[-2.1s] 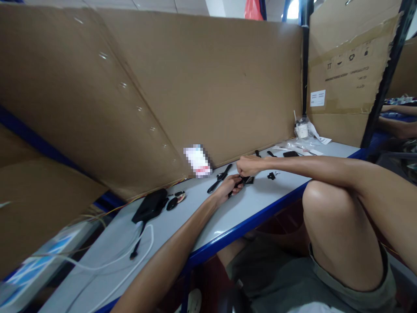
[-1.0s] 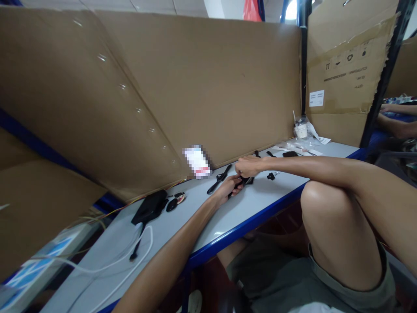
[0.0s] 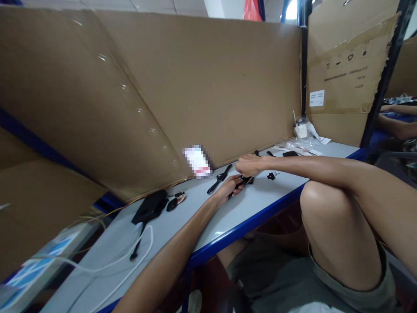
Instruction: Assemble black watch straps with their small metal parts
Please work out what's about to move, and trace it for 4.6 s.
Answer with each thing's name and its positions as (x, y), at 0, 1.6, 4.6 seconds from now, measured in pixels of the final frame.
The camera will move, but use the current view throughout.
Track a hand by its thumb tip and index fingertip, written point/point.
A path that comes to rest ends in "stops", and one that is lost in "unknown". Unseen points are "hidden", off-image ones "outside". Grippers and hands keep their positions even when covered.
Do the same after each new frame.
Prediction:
black watch strap: (242, 182) (238, 185) (245, 170)
black watch strap: (270, 154) (270, 154) (262, 148)
left hand: (245, 181)/(244, 180) (245, 181)/(239, 182) (248, 173)/(249, 175)
right hand: (245, 173)/(243, 173) (238, 177)/(239, 180) (260, 155)/(262, 160)

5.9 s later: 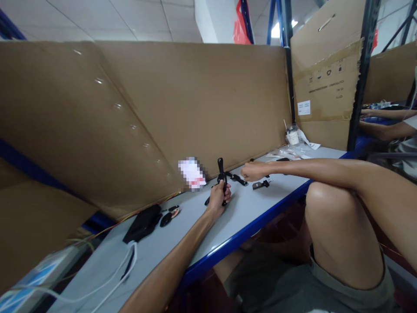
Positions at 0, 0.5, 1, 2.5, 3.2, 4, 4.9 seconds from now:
black watch strap: (222, 178) (227, 180) (226, 180) (229, 179) (229, 180) (230, 181) (234, 182)
small square metal case: (257, 185) (257, 185) hidden (252, 184) (239, 181) (237, 181) (234, 180)
left hand: (224, 177)/(227, 186) (230, 177)/(232, 188) (221, 175)/(231, 188) (226, 175)/(235, 189) (226, 176)/(235, 188) (237, 179)/(232, 188) (238, 181)/(233, 188)
right hand: (247, 179)/(250, 181) (259, 189)/(260, 184) unknown

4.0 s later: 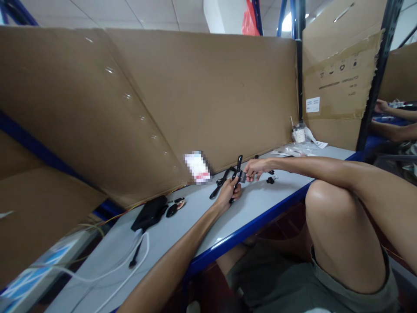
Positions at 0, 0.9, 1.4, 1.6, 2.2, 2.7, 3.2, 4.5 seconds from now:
small black watch module: (270, 180) (270, 180) (270, 180) (270, 180) (270, 180) (270, 181) (264, 179) (238, 177)

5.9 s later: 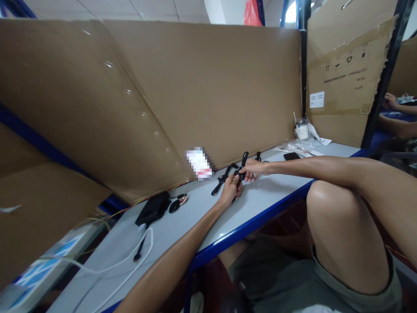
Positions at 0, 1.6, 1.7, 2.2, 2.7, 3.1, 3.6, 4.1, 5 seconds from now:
black watch strap: (240, 174) (245, 172) (246, 173) (246, 173) (244, 175) (244, 176) (242, 180) (240, 184) (239, 183)
left hand: (244, 172)/(240, 178) (246, 173)/(241, 179) (246, 173)/(243, 179) (247, 174)/(243, 180) (247, 175)/(242, 180) (247, 175)/(243, 180) (247, 174)/(242, 180) (247, 176)/(242, 182) (249, 182)/(242, 183)
right hand: (239, 173)/(242, 178) (275, 173)/(274, 173) (273, 174)/(271, 173) unknown

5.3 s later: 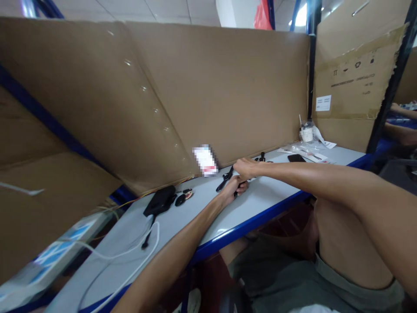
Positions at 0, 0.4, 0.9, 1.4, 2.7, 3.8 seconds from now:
black watch strap: (238, 187) (243, 188) (255, 189) (255, 187) (260, 187) (259, 189)
left hand: (250, 180)/(243, 182) (254, 184)/(245, 185) (257, 196)/(258, 188) (258, 192)/(255, 189) (261, 193)/(259, 187) (263, 192)/(261, 189)
right hand: (240, 180)/(239, 172) (249, 176)/(248, 177) (255, 184)/(251, 185) (259, 182)/(257, 184) (263, 180)/(261, 181) (264, 185)/(264, 188)

